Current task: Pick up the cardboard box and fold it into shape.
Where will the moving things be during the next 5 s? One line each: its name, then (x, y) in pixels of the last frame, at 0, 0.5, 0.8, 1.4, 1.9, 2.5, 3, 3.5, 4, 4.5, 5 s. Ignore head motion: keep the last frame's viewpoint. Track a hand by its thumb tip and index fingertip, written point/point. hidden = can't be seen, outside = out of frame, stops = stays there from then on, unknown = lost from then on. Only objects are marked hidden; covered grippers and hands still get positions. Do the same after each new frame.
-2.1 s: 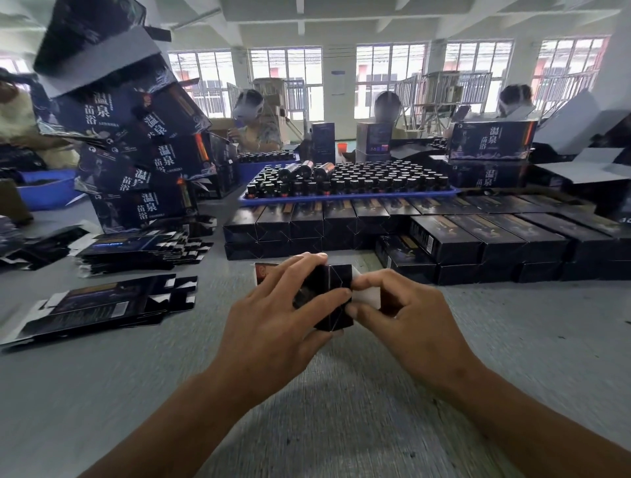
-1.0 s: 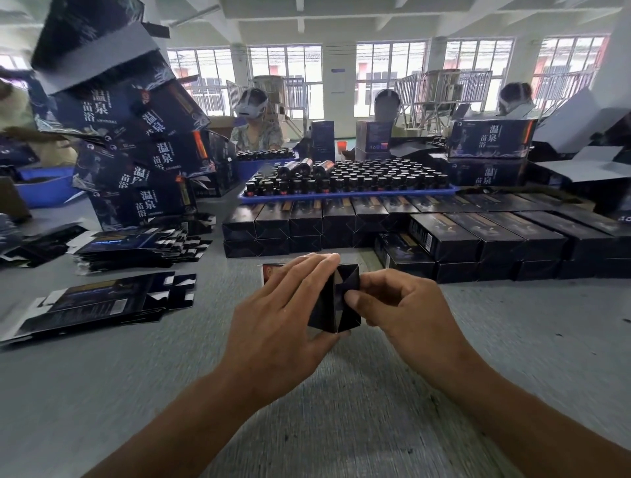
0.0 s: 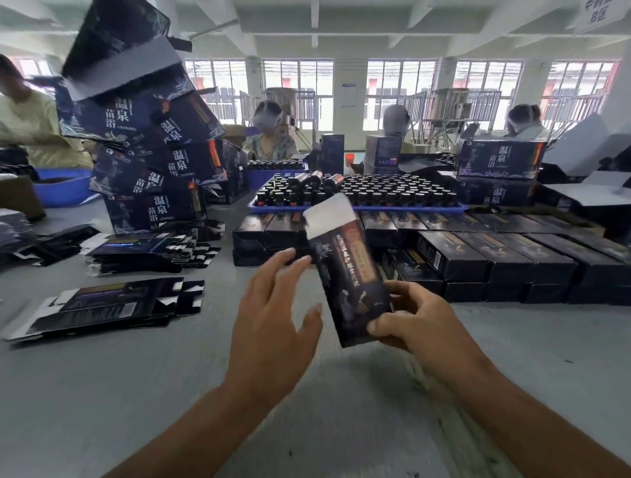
dark printed cardboard box: (349, 279) (345, 318) (343, 317) (343, 322) (346, 325) (345, 325) (346, 324) (350, 323) (351, 322) (354, 322) (351, 308)
left hand: (319, 305)/(305, 254) (338, 309)/(323, 277) (333, 300)/(323, 267) (331, 299)/(331, 265) (322, 282)/(333, 275) (325, 286)/(332, 265) (324, 284)/(321, 245) (325, 288)/(333, 265) (326, 279)/(339, 264) (324, 293)/(331, 269) (340, 324)/(305, 248)
right hand: (366, 329)/(371, 286) (364, 307)/(371, 274) (367, 310)/(372, 279) (377, 287)/(364, 255) (380, 287)/(387, 253) (385, 281)/(380, 267) (385, 283)/(379, 272) (378, 288)/(372, 281) (377, 287)/(374, 280) (378, 286)/(373, 281) (368, 304)/(375, 252)

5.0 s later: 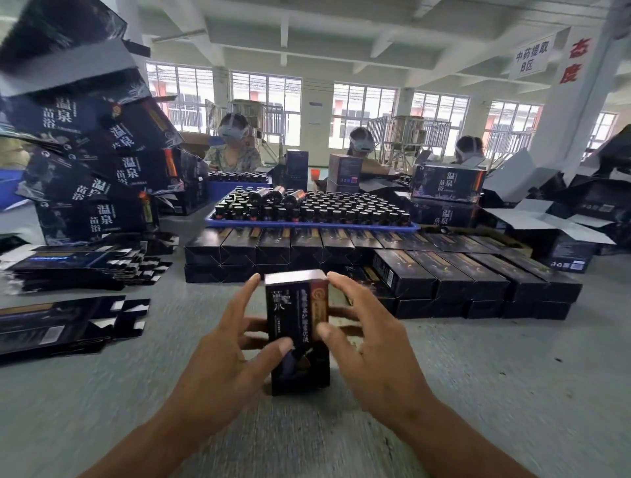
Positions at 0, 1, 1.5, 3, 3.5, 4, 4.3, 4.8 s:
dark printed cardboard box: (298, 332) (363, 276) (362, 270) (367, 273) stops
dark printed cardboard box: (47, 325) (47, 325) (47, 325) (182, 363) (186, 363) (227, 369) (222, 349) (243, 342)
left hand: (289, 348)/(256, 268) (269, 328)/(261, 297) (271, 330)/(265, 303) (266, 377)/(239, 308) (274, 365)/(247, 336) (319, 393)/(309, 329) (304, 393)/(271, 283) (307, 383)/(281, 299)
right hand: (318, 325)/(326, 273) (352, 309)/(362, 264) (341, 304)/(363, 257) (311, 354)/(300, 337) (316, 339)/(307, 342) (315, 346)/(318, 324) (310, 334)/(319, 314) (312, 331)/(304, 315)

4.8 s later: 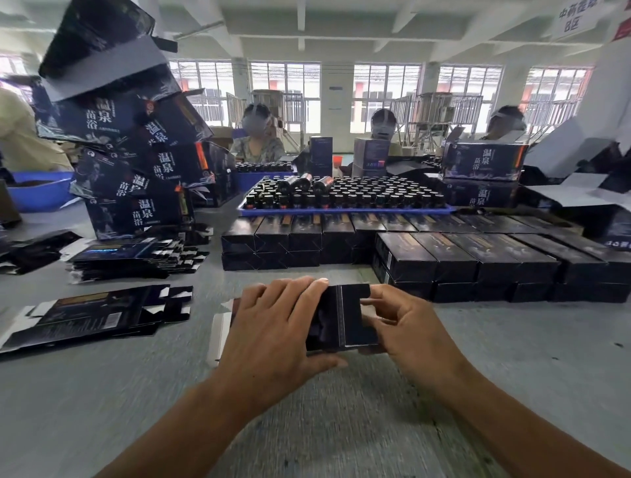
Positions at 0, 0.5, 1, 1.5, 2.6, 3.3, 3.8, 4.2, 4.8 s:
dark printed cardboard box: (304, 318) (311, 313) (317, 308) (317, 310) (313, 307) (318, 301) (328, 307) (329, 310) (332, 310)
left hand: (352, 364)/(320, 282) (349, 346)/(352, 291) (341, 349)/(342, 293) (332, 352)/(336, 294) (339, 340)/(334, 288) (331, 332)/(330, 288) (348, 339)/(324, 262) (351, 344)/(330, 270) (353, 343)/(332, 267)
right hand: (353, 313)/(344, 298) (357, 311)/(357, 281) (351, 306)/(362, 283) (353, 311)/(346, 287) (344, 317)/(347, 284) (348, 319)/(347, 274) (347, 306)/(345, 286) (350, 308)/(346, 291) (353, 305)/(350, 288)

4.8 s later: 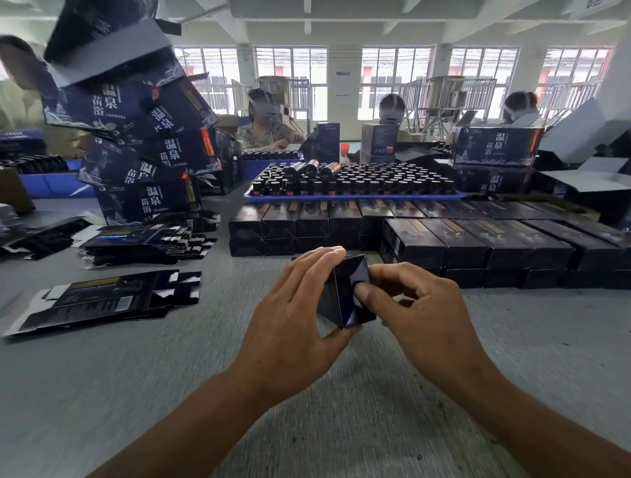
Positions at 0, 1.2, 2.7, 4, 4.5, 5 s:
dark printed cardboard box: (340, 290) (335, 288) (344, 306) (346, 309) (346, 309) (339, 300)
left hand: (360, 326)/(339, 251) (316, 269)/(322, 248) (323, 276)/(329, 249) (317, 264)/(317, 244) (318, 271)/(329, 253) (323, 289)/(317, 240)
right hand: (360, 288)/(358, 272) (344, 336)/(345, 305) (379, 271)/(363, 242) (384, 267)/(374, 250) (381, 271)/(368, 259) (349, 304)/(366, 239)

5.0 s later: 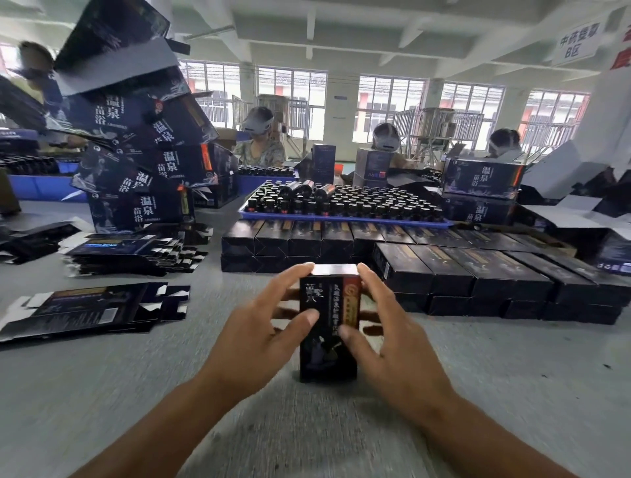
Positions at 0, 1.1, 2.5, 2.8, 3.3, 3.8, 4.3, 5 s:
dark printed cardboard box: (329, 323) (358, 308) (362, 276) stops
dark printed cardboard box: (91, 310) (91, 310) (91, 310) (91, 311) (243, 340) (263, 341) (280, 322) (300, 315)
left hand: (314, 312)/(311, 263) (282, 323)/(281, 326) (250, 307)/(246, 290) (186, 312)/(149, 306) (301, 359)/(292, 311) (300, 365)/(273, 297) (312, 350)/(291, 287) (309, 355)/(335, 294)
right hand: (338, 327)/(359, 265) (359, 343)/(354, 321) (336, 351)/(323, 344) (334, 355)/(322, 350) (341, 340)/(325, 337) (349, 332)/(332, 322) (356, 309)/(350, 306) (346, 317)/(344, 281)

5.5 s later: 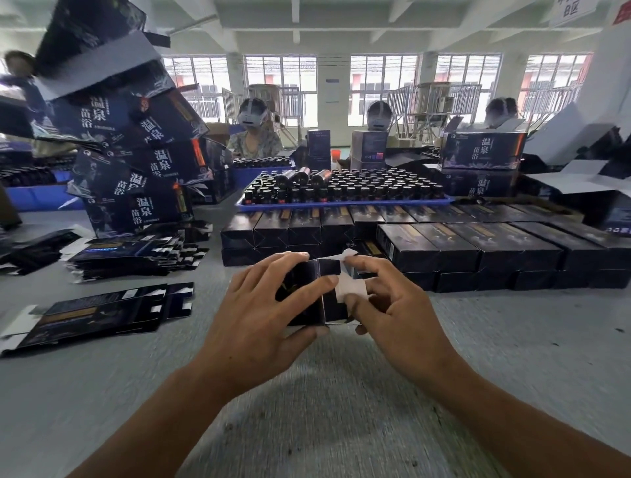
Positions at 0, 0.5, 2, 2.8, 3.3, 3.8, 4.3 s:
dark printed cardboard box: (304, 292) (304, 291) (311, 291) (320, 294) (323, 296) (320, 295) (327, 267)
left hand: (321, 329)/(326, 272) (312, 326)/(325, 286) (317, 330)/(326, 270) (339, 330)/(320, 254) (342, 333)/(324, 261) (339, 327)/(319, 256) (308, 294)/(285, 247)
right hand: (346, 293)/(343, 258) (349, 293)/(342, 263) (344, 291)/(343, 262) (341, 292)/(338, 280) (344, 290)/(342, 284) (337, 294)/(337, 273) (348, 310)/(351, 286)

